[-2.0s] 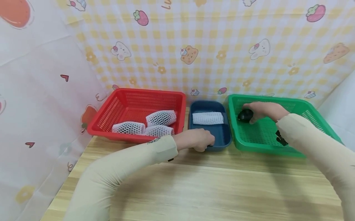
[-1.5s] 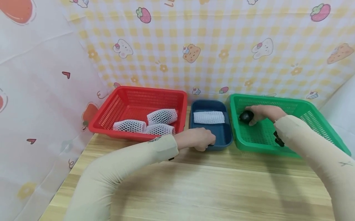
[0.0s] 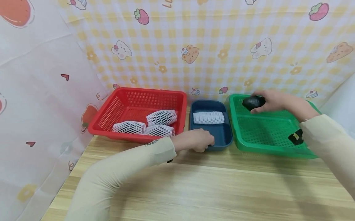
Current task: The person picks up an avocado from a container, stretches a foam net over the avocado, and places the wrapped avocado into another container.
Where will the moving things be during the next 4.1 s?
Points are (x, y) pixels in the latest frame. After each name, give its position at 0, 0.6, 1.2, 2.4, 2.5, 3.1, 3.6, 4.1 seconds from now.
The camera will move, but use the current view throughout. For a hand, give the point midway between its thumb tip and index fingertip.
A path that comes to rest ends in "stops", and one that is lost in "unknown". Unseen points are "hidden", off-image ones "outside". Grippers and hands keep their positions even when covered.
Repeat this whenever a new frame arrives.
dark green avocado: (254, 103) (249, 105) (240, 114) (222, 154) (221, 156) (218, 164) stops
left hand: (208, 150) (207, 149) (206, 150) (206, 149) (206, 149) (205, 149) (206, 148) (217, 128)
right hand: (250, 105) (245, 107) (236, 116) (218, 154) (217, 157) (215, 166) (215, 170) (214, 170)

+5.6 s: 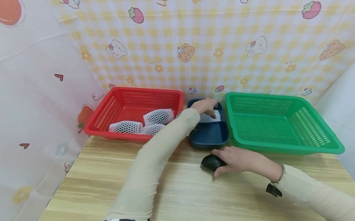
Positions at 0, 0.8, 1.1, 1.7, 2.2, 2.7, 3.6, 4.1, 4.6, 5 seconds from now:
white foam net sleeve: (209, 117) (209, 116) (208, 115) (208, 113) (204, 132) (205, 145) (193, 133) (198, 130) (206, 134) (216, 128)
left hand: (216, 112) (206, 116) (206, 115) (211, 113) (210, 131) (202, 139) (192, 136) (193, 134) (192, 138) (186, 135)
right hand: (211, 167) (211, 167) (210, 167) (210, 165) (210, 165) (212, 165) (216, 158) (214, 140) (219, 137) (225, 133)

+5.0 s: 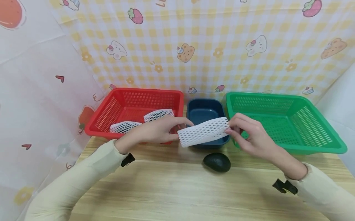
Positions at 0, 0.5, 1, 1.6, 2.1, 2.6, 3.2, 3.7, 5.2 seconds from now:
dark green avocado: (217, 162) (217, 162) (217, 162) (217, 162) (217, 162) (217, 162) (216, 160) (218, 153) (233, 126)
white foam net sleeve: (204, 132) (197, 129) (194, 127) (193, 131) (194, 127) (195, 129) (194, 130) (193, 126) (192, 123)
left hand: (186, 136) (177, 124) (176, 118) (175, 115) (174, 118) (175, 120) (175, 121) (174, 118) (172, 117)
right hand: (224, 134) (218, 143) (214, 145) (213, 154) (217, 152) (215, 163) (214, 163) (216, 154) (235, 129)

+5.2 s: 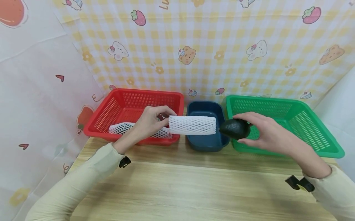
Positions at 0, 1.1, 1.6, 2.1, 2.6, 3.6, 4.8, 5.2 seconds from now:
dark green avocado: (235, 129) (219, 128) (218, 128) (213, 128) (214, 128) (210, 130) (203, 130) (201, 130)
white foam net sleeve: (192, 125) (202, 126) (202, 127) (204, 128) (202, 127) (202, 130) stops
left hand: (173, 119) (182, 122) (190, 124) (208, 130) (207, 129) (208, 132) stops
right hand: (236, 132) (219, 129) (218, 130) (214, 129) (220, 129) (221, 133) (214, 133) (213, 134)

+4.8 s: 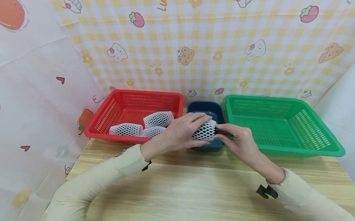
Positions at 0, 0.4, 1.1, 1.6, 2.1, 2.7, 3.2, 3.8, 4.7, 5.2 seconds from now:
dark green avocado: (202, 130) (200, 130) (199, 130) (199, 130) (196, 130) (198, 130) (201, 130) (198, 131) (174, 122) (155, 112)
white foam net sleeve: (201, 130) (200, 131) (199, 131) (200, 131) (198, 130) (199, 130) (201, 129) (200, 131) (177, 122) (156, 112)
left hand: (208, 132) (209, 133) (209, 133) (210, 134) (207, 134) (213, 138) (203, 133) (198, 130) (174, 122) (153, 110)
right hand: (213, 133) (212, 133) (213, 131) (212, 132) (218, 125) (200, 132) (204, 129) (204, 131) (228, 136) (237, 141)

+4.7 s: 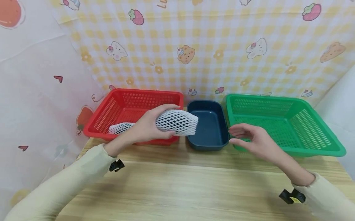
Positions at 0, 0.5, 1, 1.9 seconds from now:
dark green avocado: (175, 122) (155, 112) (138, 103) hidden
white foam net sleeve: (177, 122) (156, 112) (139, 103) hidden
left hand: (175, 122) (153, 109) (135, 104) unknown
right hand: (229, 136) (238, 141) (237, 146) unknown

